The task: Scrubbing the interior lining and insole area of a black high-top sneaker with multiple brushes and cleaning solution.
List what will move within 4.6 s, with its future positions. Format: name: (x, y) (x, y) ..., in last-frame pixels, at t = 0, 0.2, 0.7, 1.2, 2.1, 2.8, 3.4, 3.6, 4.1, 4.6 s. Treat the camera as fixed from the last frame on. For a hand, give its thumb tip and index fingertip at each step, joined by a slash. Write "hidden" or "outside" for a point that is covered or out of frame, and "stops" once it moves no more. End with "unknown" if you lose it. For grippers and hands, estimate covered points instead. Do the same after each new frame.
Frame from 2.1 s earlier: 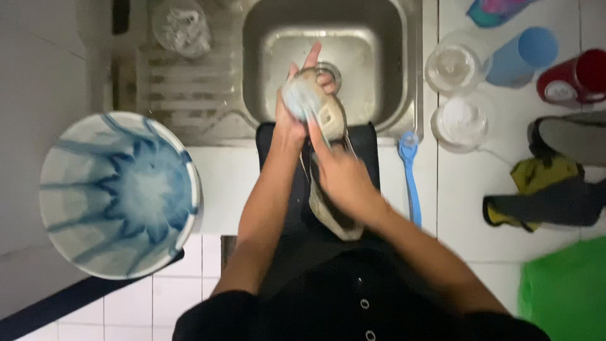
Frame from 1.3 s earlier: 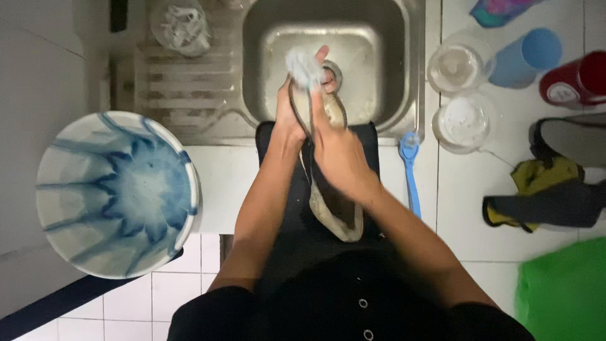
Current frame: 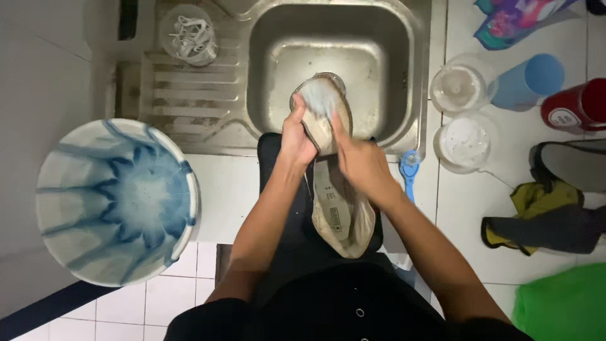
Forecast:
black high-top sneaker with beige lining: (331, 172) (329, 172) (333, 177) (321, 172) stops
teal-handled brush with white bristles: (332, 120) (327, 126) (337, 107) (356, 104) (323, 122) (331, 125) (321, 112) (339, 135) (332, 125) (356, 152)
left hand: (297, 96)/(319, 92) (284, 84)/(312, 81) (312, 112)/(325, 111) (281, 103)/(308, 104) (269, 103)/(294, 101) (269, 104)/(297, 100) (276, 105)/(302, 105) (270, 104)/(300, 104) (275, 106)/(303, 105) (278, 104)/(304, 106)
right hand: (339, 149)/(331, 118) (339, 163)/(326, 131) (351, 121)/(350, 124) (378, 114)/(358, 112) (336, 152)/(323, 126) (341, 149)/(331, 126) (337, 138)/(326, 114) (346, 150)/(337, 129) (340, 147)/(333, 124) (363, 174)/(359, 169)

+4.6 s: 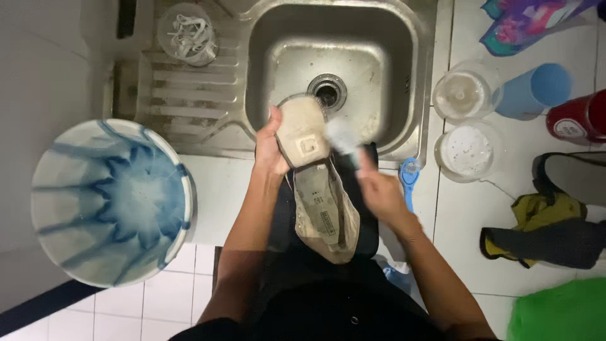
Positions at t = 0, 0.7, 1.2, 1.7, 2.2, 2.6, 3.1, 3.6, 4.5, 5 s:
teal-handled brush with white bristles: (356, 159) (486, 171) (498, 180) (473, 170) (475, 168) (503, 161) (324, 124) (335, 146) (351, 115) (359, 139)
left hand: (278, 109)/(305, 111) (293, 130)/(325, 122) (283, 121)/(311, 113) (286, 134)/(293, 129) (310, 135)/(294, 125) (297, 123)/(318, 117) (295, 119)/(303, 118) (291, 120)/(299, 121) (292, 118)/(298, 115) (287, 119)/(280, 111)
right hand: (363, 181)/(359, 176) (488, 184)/(480, 173) (486, 210)/(497, 196) (472, 181)/(493, 165) (457, 186)/(489, 166) (493, 202)/(513, 176) (338, 159)/(329, 132) (351, 184)/(337, 154) (366, 140)/(355, 117) (359, 165)/(355, 160)

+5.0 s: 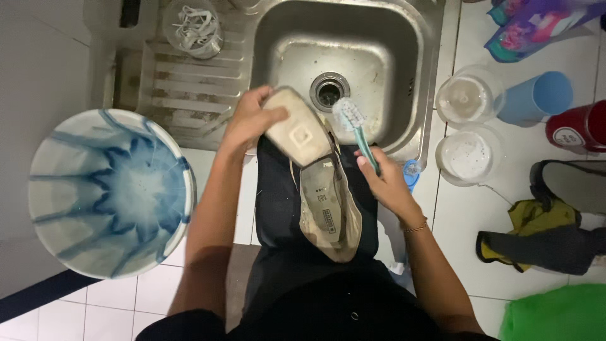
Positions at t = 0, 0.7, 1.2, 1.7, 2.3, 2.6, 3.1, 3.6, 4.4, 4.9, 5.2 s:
black high-top sneaker with beige lining: (320, 178) (321, 197) (319, 201) (324, 196) (324, 195) (324, 193) (323, 193) (323, 193) (320, 189) (319, 189) (317, 184)
teal-handled brush with white bristles: (362, 140) (319, 152) (342, 142) (319, 145) (331, 120) (313, 134) (319, 133) (322, 126) (326, 93) (322, 88) (348, 77)
left hand: (292, 118)/(284, 109) (289, 192)/(282, 168) (302, 188)/(298, 169) (304, 184)/(309, 169) (294, 184)/(303, 167) (297, 183)/(304, 167) (294, 176)/(298, 152) (290, 171)/(294, 149) (276, 142)/(309, 141) (270, 129)/(300, 130) (296, 152)/(298, 127)
right hand: (361, 167)/(357, 161) (301, 150)/(315, 159) (309, 131)/(327, 154) (293, 155)/(307, 160) (301, 129)/(320, 136) (284, 148)/(304, 157) (297, 140)/(303, 146) (304, 128)/(317, 139) (301, 117)/(317, 122) (295, 115)/(311, 111) (322, 84)/(340, 101)

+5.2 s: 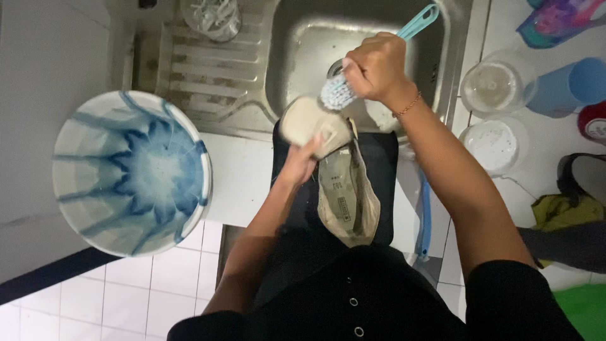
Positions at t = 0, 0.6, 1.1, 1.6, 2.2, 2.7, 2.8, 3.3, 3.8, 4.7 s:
black high-top sneaker with beige lining: (337, 170) (338, 165) (343, 161) (342, 159) (344, 159) (342, 160) (345, 161) (343, 162) (345, 159) (339, 161)
teal-handled brush with white bristles: (375, 59) (359, 52) (358, 59) (351, 68) (358, 40) (342, 26) (323, 74) (373, 52) (544, 118) (379, 146)
left hand: (317, 137)/(319, 112) (300, 101)/(329, 100) (309, 96)/(332, 101) (306, 87)/(337, 93) (310, 81)/(347, 84) (307, 90)/(337, 92) (310, 100)/(322, 103) (309, 92)/(345, 95) (351, 143)/(356, 106) (309, 99)/(341, 100)
right hand: (347, 66)/(366, 84) (323, 87)/(335, 98) (323, 92)/(336, 97) (318, 114)/(334, 110) (324, 66)/(345, 69) (315, 77)/(336, 79) (310, 131)/(322, 119) (337, 95)/(359, 96) (534, 134)/(553, 146) (373, 156)/(361, 137)

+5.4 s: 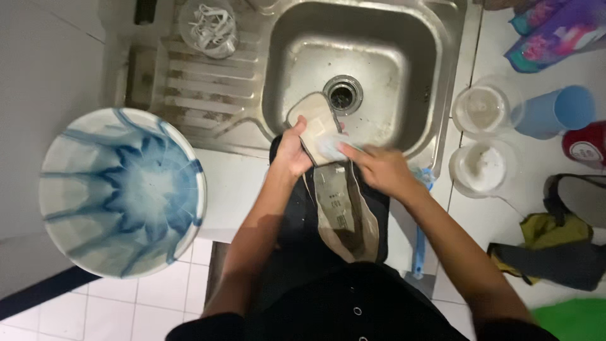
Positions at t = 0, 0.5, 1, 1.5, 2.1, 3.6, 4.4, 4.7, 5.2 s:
teal-handled brush with white bristles: (360, 156) (351, 141) (372, 163) (345, 135) (353, 150) (363, 91) (397, 98) (390, 95) (336, 112)
left hand: (307, 116)/(333, 123) (306, 119)/(327, 126) (308, 118)/(336, 122) (298, 118)/(327, 119) (302, 114)/(335, 116) (328, 131)/(334, 124) (299, 118)/(321, 113) (318, 122)/(329, 131) (311, 113)/(334, 134)
right hand: (359, 165)/(341, 153) (349, 147)/(337, 138) (368, 172)/(355, 154) (336, 135)/(325, 126) (342, 158)/(325, 140) (330, 96)/(342, 116) (357, 104)/(374, 124) (348, 111)/(369, 123) (311, 153)/(330, 149)

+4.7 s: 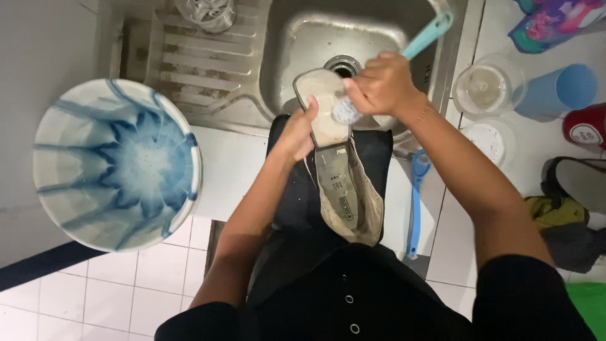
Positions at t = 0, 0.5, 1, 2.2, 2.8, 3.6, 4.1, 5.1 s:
teal-handled brush with white bristles: (390, 68) (335, 86) (336, 63) (354, 88) (378, 67) (350, 82) (347, 84) (349, 78)
left hand: (316, 97)/(328, 109) (310, 89)/(333, 111) (316, 93)/(336, 102) (313, 90)/(335, 108) (314, 93)/(336, 108) (306, 98)/(328, 110) (307, 97)/(329, 109) (304, 101)/(326, 104)
right hand: (347, 85)/(368, 99) (309, 129)/(328, 125) (298, 109)/(313, 104) (321, 123)/(340, 127) (341, 106)/(364, 107) (327, 122)/(342, 118) (323, 119)/(338, 114) (334, 112)/(346, 111)

